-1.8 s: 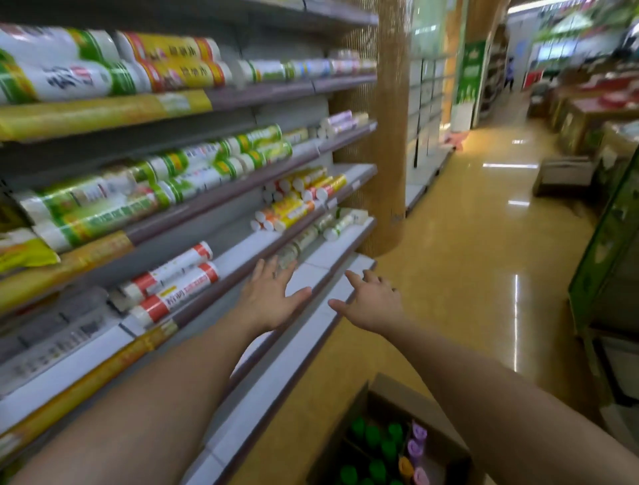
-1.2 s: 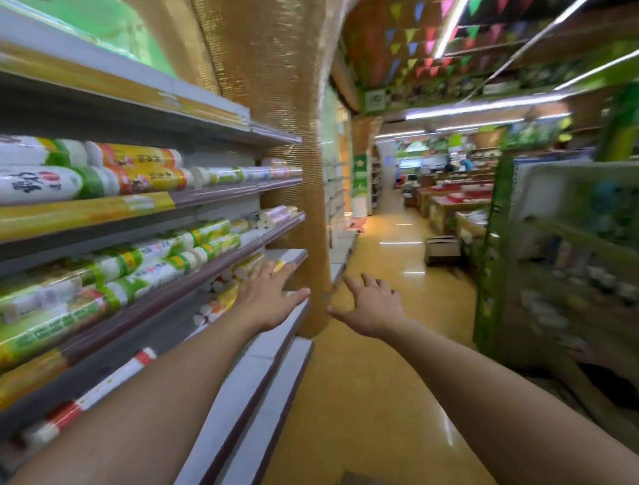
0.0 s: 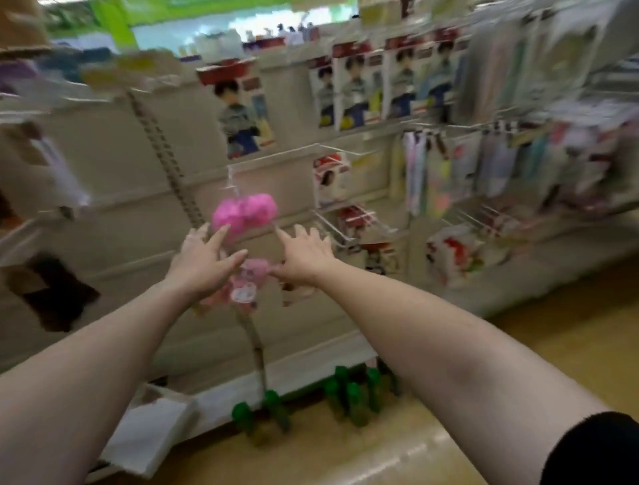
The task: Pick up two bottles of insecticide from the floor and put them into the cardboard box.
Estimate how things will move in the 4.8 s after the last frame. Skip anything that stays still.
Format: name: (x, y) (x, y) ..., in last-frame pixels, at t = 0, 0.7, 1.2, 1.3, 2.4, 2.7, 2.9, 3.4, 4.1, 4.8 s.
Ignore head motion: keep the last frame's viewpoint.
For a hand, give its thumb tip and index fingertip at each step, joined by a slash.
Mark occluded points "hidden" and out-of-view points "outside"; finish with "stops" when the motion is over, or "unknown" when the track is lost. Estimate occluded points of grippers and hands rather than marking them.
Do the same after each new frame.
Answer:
blue insecticide can with green cap: hidden (397, 370) (397, 370) (397, 370) (397, 370) (397, 366) (401, 359) (426, 309) (446, 158) (182, 247)
pale pink spray can with pink cap: hidden (427, 366) (427, 366) (427, 366) (427, 366) (431, 363) (435, 354) (455, 302) (508, 136) (269, 170)
left hand: (244, 251)/(225, 225) (442, 256)/(427, 239) (422, 297)/(411, 286) (421, 304)/(409, 293) (410, 365)/(387, 358) (409, 366)/(393, 359) (414, 360)/(397, 354) (442, 309)/(422, 300) (472, 109)/(426, 95) (162, 97)/(38, 103)
right hand: (262, 265)/(280, 230) (439, 270)/(455, 250) (431, 304)/(445, 299) (433, 311)/(443, 305) (419, 369)/(427, 357) (426, 365)/(433, 356) (431, 358)/(438, 350) (453, 303)/(459, 294) (496, 95)/(511, 81) (202, 92)/(218, 91)

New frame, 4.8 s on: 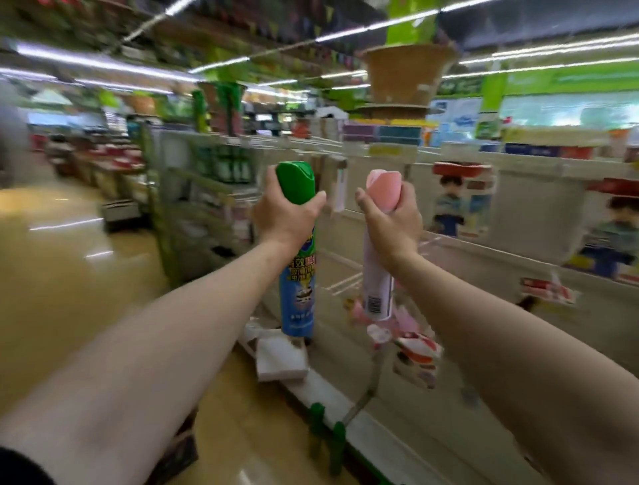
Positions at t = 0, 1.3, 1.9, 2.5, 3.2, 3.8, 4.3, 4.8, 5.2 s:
blue insecticide can with green cap: (298, 254) (72, 248) (49, 268) (85, 326) (118, 384) (139, 418) (141, 425) stops
pale pink spray can with pink cap: (379, 248) (132, 231) (97, 249) (123, 298) (143, 346) (153, 382) (155, 389) (145, 388) (140, 393)
left hand: (326, 188)/(290, 175) (82, 206)/(40, 198) (58, 232)/(31, 233) (91, 308)/(66, 314) (130, 375)/(107, 387) (147, 414)/(129, 422) (148, 421)/(130, 430) stops
right hand: (359, 190)/(383, 190) (105, 200)/(122, 201) (74, 237)/(96, 236) (116, 303)/(125, 293) (144, 350)/(144, 345) (153, 387)/(154, 382) (158, 395)/(155, 391) (143, 391)/(145, 386) (137, 396)/(139, 393)

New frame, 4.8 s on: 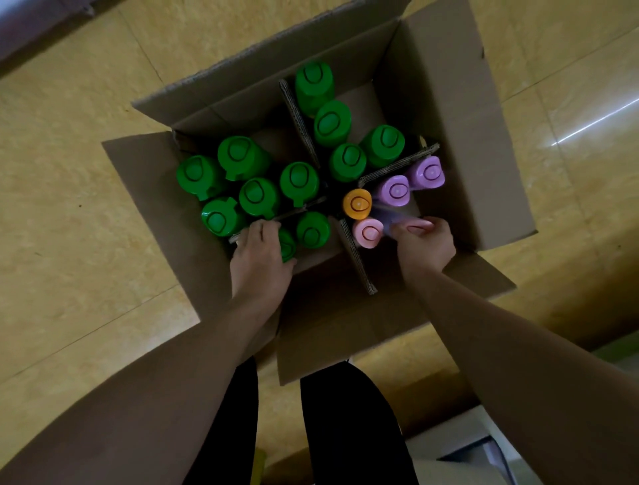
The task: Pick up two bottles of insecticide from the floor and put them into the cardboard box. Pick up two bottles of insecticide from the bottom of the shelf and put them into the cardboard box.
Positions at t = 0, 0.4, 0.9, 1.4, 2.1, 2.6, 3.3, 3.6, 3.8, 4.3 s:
pale pink spray can with pink cap: (405, 226) (397, 214) (402, 216) (401, 230) (401, 230) hidden hidden hidden hidden hidden
left hand: (294, 262)/(274, 227) (296, 258)/(275, 218) (295, 260)/(270, 216) (281, 271)/(257, 215) unknown
right hand: (396, 222)/(419, 219) (386, 208)/(404, 206) (390, 213)/(424, 210) (376, 239)/(406, 227) unknown

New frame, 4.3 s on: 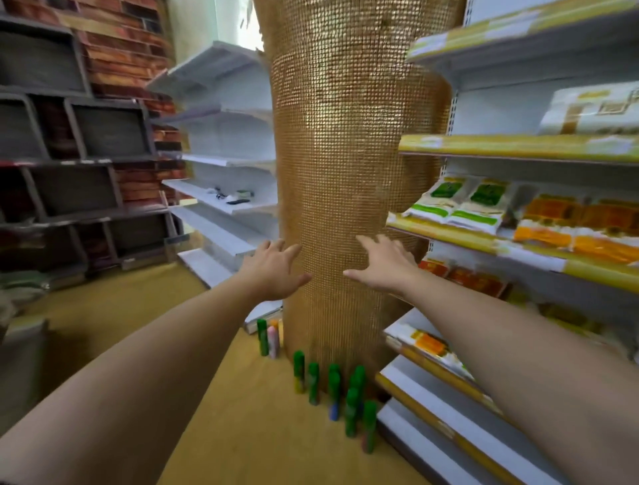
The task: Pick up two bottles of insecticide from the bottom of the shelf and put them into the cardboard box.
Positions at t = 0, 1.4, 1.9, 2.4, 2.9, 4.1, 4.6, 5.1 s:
green and yellow insecticide can: (263, 337) (263, 337) (263, 337) (263, 337) (263, 337) (257, 294) (244, 252) (256, 184)
white floral spray can with pink cap: (273, 342) (273, 342) (273, 342) (273, 342) (273, 342) (270, 298) (265, 256) (275, 185)
left hand: (314, 271)/(298, 239) (239, 249)/(232, 240) (241, 268)/(236, 263) (251, 304)/(246, 297) (262, 329)/(259, 318) (253, 288)/(253, 280) (243, 241)/(243, 234) (256, 166)/(256, 156)
right hand: (342, 269)/(361, 233) (252, 254)/(263, 245) (259, 274)/(269, 271) (264, 311)/(275, 308) (264, 336)/(275, 334) (260, 291)/(269, 291) (257, 247)/(266, 245) (266, 167)/(272, 166)

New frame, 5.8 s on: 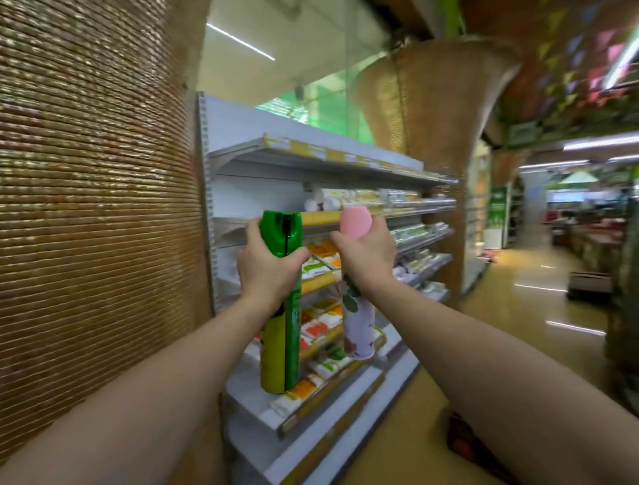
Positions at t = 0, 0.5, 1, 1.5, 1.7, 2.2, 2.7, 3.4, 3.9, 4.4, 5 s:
green and yellow insecticide can: (281, 303) (417, 272) (474, 263) (472, 252) (476, 254) (502, 255) (497, 272) (488, 308) (472, 352) (467, 365) (472, 382)
white floral spray can with pink cap: (357, 285) (476, 268) (524, 270) (512, 257) (515, 261) (537, 258) (529, 276) (529, 320) (527, 367) (527, 386) (523, 395)
left hand: (308, 248)/(276, 226) (439, 221)/(410, 208) (496, 222)/(471, 210) (492, 224)/(475, 214) (495, 229)/(480, 220) (518, 233)/(502, 225) (511, 255)/(498, 248) (496, 296)/(484, 291) (475, 343)/(462, 341) (469, 356)/(458, 357) (481, 378)/(465, 375)
right hand: (334, 228)/(359, 224) (456, 219)/(477, 217) (508, 228)/(526, 227) (499, 226)/(517, 226) (504, 232)/(519, 233) (524, 235)/(537, 235) (515, 257)/(528, 258) (516, 312)/(527, 313) (523, 364)/(530, 363) (525, 385)/(531, 383) (520, 395)/(527, 394)

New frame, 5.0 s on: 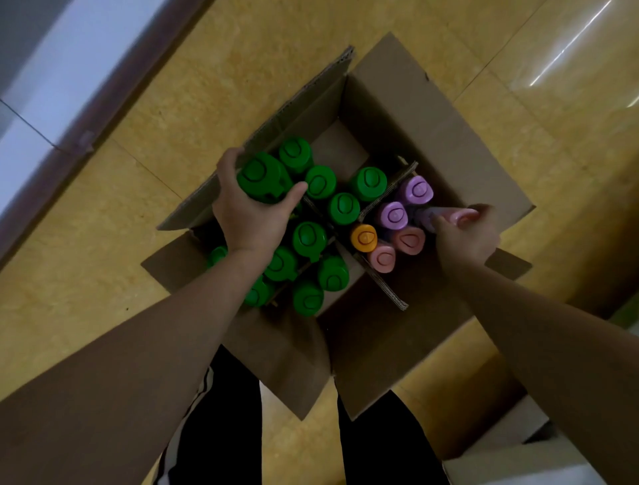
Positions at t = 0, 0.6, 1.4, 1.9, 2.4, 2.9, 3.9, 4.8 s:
green and yellow insecticide can: (266, 182) (281, 210) (286, 211) (288, 210) (288, 210) hidden hidden hidden
white floral spray can with pink cap: (446, 218) (437, 219) (429, 215) (431, 221) (431, 221) hidden hidden hidden
left hand: (304, 182)/(247, 151) (312, 225)/(272, 190) (317, 216)/(269, 184) (323, 219)/(278, 166) unknown
right hand: (438, 215)/(463, 213) (429, 219)/(449, 214) (413, 214)/(438, 202) (411, 232)/(438, 211) unknown

